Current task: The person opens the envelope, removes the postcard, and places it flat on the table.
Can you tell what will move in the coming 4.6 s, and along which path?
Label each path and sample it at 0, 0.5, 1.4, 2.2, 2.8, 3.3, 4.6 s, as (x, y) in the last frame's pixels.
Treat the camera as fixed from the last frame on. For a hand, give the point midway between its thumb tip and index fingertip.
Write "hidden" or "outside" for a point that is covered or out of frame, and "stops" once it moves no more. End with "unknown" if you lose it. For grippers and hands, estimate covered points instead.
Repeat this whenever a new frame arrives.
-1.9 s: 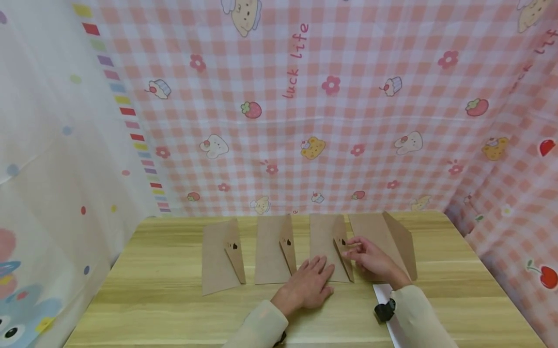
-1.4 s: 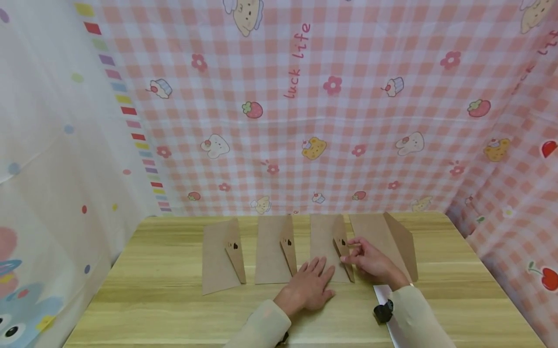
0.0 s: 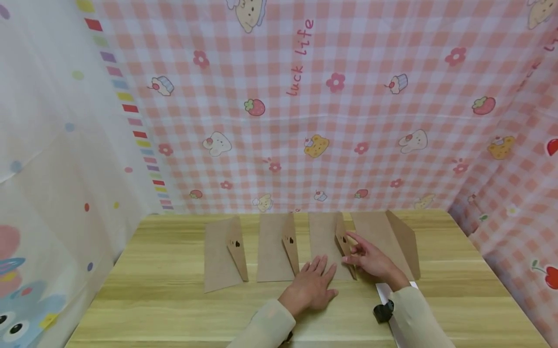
right hand: (340, 240) (342, 241) (348, 240) (355, 238) (351, 236) (349, 238) (349, 234)

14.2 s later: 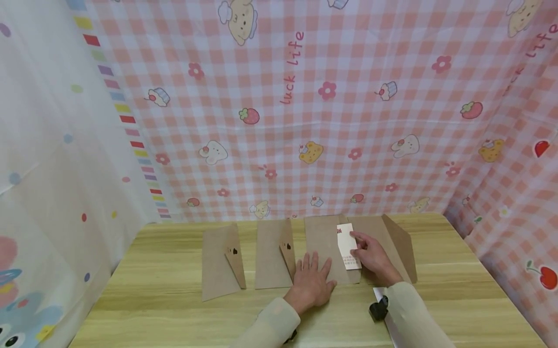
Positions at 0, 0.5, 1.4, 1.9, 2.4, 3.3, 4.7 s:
cream postcard with red text: (348, 246) (348, 246) (349, 246) (352, 245) (353, 245) (356, 247) (367, 247)
right hand: (347, 239) (346, 240) (350, 238) (354, 237) (356, 237) (362, 237) (373, 238)

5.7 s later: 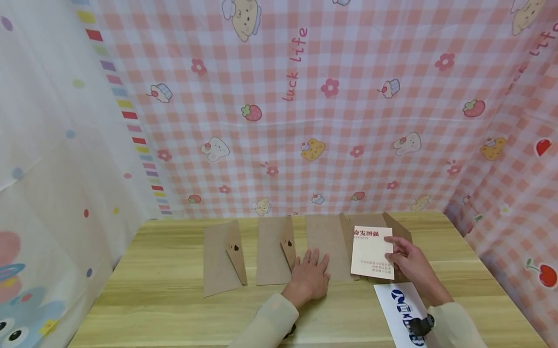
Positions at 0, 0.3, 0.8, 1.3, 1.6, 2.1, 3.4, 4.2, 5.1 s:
cream postcard with red text: (372, 252) (372, 255) (373, 259) (372, 267) (370, 271) (371, 283) (365, 299) (360, 308) (356, 314)
right hand: (379, 242) (378, 242) (379, 248) (376, 255) (376, 259) (375, 269) (369, 284) (364, 291) (362, 296)

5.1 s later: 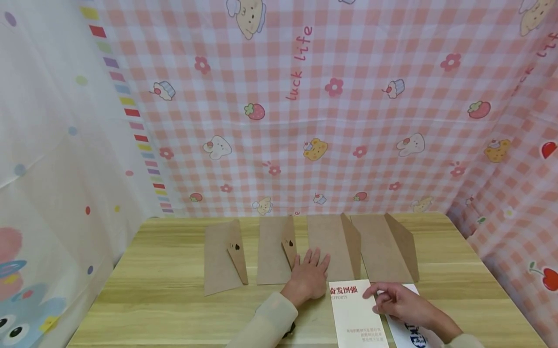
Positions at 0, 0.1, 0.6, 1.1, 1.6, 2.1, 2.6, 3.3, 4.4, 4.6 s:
right hand: (363, 298) (363, 298) (362, 299) (361, 298) (360, 298) (360, 296) (360, 296) (363, 292) (357, 278) (355, 277)

